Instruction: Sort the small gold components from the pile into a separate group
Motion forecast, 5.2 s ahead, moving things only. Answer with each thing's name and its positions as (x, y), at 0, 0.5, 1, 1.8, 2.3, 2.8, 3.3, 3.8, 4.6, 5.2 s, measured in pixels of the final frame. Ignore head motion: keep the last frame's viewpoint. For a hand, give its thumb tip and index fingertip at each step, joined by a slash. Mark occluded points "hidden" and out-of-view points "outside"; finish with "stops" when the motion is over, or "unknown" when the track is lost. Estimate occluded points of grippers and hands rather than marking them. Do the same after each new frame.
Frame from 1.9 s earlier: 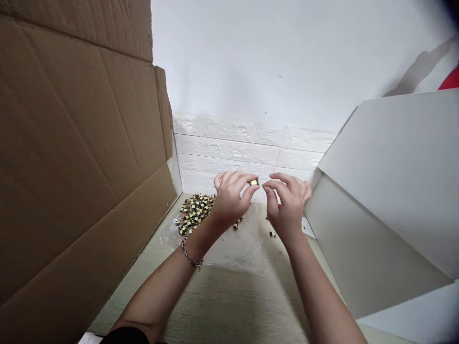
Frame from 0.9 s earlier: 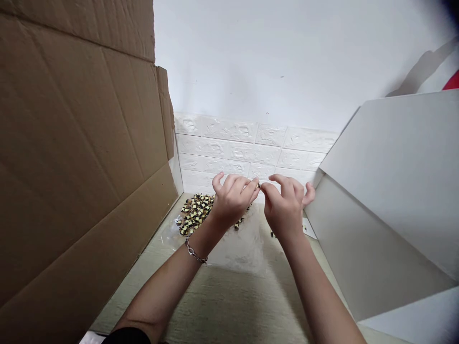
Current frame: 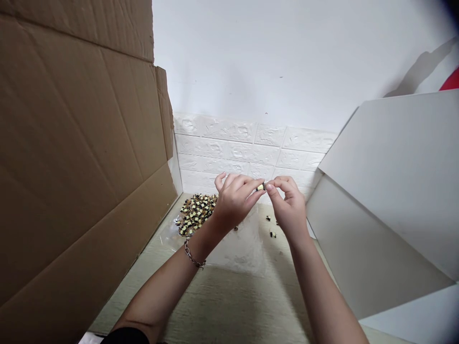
small gold and black component: (260, 187) (260, 187) (261, 187) (261, 188) (261, 188) (261, 188) (251, 180) (254, 182) (254, 184) (258, 186)
left hand: (264, 191)/(263, 183) (264, 191)/(263, 184) (264, 191)/(263, 184) (265, 192)/(264, 185) (264, 191)/(263, 185) (264, 191)/(263, 185) (255, 183)/(253, 177) (256, 187)/(255, 178) (255, 188)/(254, 181) (261, 190)/(259, 184)

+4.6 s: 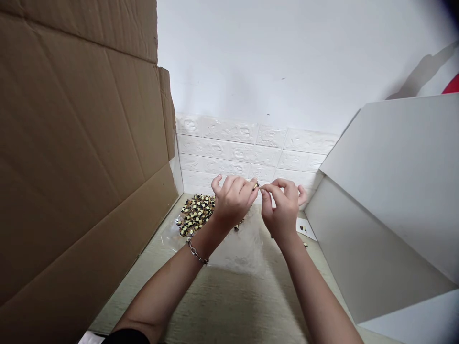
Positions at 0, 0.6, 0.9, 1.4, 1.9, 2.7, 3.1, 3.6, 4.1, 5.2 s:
small gold and black component: (255, 185) (259, 188) (261, 188) (260, 186) (260, 182) (262, 189) (263, 189) (261, 189) (264, 190) (259, 185)
left hand: (256, 189)/(255, 182) (262, 191)/(260, 185) (264, 191)/(262, 184) (263, 190)/(262, 183) (262, 185)/(263, 180) (261, 185)/(268, 191) (262, 185)/(267, 192) (263, 189)/(265, 194) (264, 187)/(269, 194) (262, 191)/(264, 183)
right hand: (265, 192)/(260, 191) (269, 187)/(267, 187) (268, 187)/(266, 188) (266, 189)/(263, 189) (269, 191)/(264, 192) (270, 191)/(271, 188) (271, 190)/(267, 188) (270, 190)/(264, 191) (272, 190)/(269, 190) (271, 185)/(264, 182)

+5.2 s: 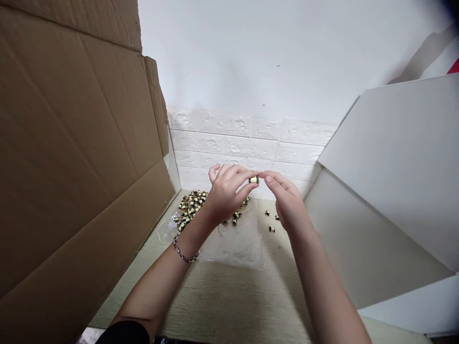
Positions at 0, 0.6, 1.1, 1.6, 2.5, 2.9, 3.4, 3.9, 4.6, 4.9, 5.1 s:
small gold and black component: (253, 179) (254, 180) (253, 179) (253, 179) (256, 182) (255, 182) (258, 187) (255, 192) (254, 185) stops
left hand: (257, 184)/(259, 176) (258, 185)/(258, 177) (257, 184)/(257, 176) (257, 184)/(258, 176) (258, 187)/(262, 179) (258, 186)/(258, 180) (262, 193)/(262, 187) (258, 195)/(258, 192) (255, 188)/(255, 185) (258, 186)/(258, 181) (259, 187)/(260, 182)
right hand: (266, 177)/(259, 175) (264, 178)/(263, 178) (267, 178)/(263, 179) (276, 175)/(271, 177) (267, 180)/(264, 183) (268, 179)/(264, 184) (265, 180)/(265, 188) (263, 183)/(263, 190) (261, 182)/(261, 189) (265, 179)/(263, 184) (266, 178)/(263, 184)

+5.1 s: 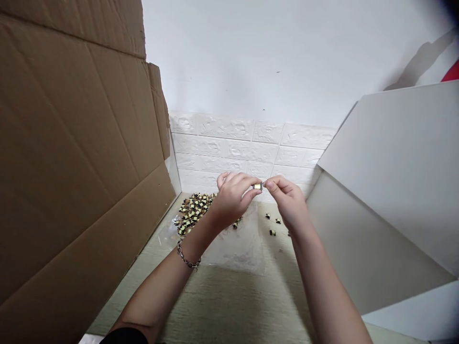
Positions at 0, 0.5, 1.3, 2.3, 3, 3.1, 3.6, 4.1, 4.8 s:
small gold and black component: (257, 186) (258, 186) (260, 187) (256, 201) (256, 185) stops
left hand: (260, 190)/(261, 186) (260, 190)/(261, 185) (261, 188)/(263, 187) (259, 205)/(259, 203) (258, 190)/(257, 185) (258, 190)/(258, 184) (260, 192)/(261, 186) stops
right hand: (267, 182)/(265, 188) (264, 184)/(262, 190) (265, 185)/(265, 192) (262, 192)/(264, 201) (266, 185)/(263, 186) (266, 185)/(264, 187) stops

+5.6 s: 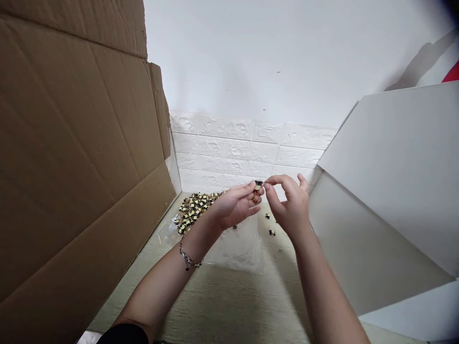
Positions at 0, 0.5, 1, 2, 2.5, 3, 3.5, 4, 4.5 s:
left hand: (256, 181)/(262, 189) (258, 184)/(261, 190) (257, 184)/(261, 190) (261, 191)/(259, 180) (265, 193)/(263, 184) (261, 190)/(259, 183) (262, 190)/(259, 182) (266, 193)/(263, 187) (265, 195)/(261, 188)

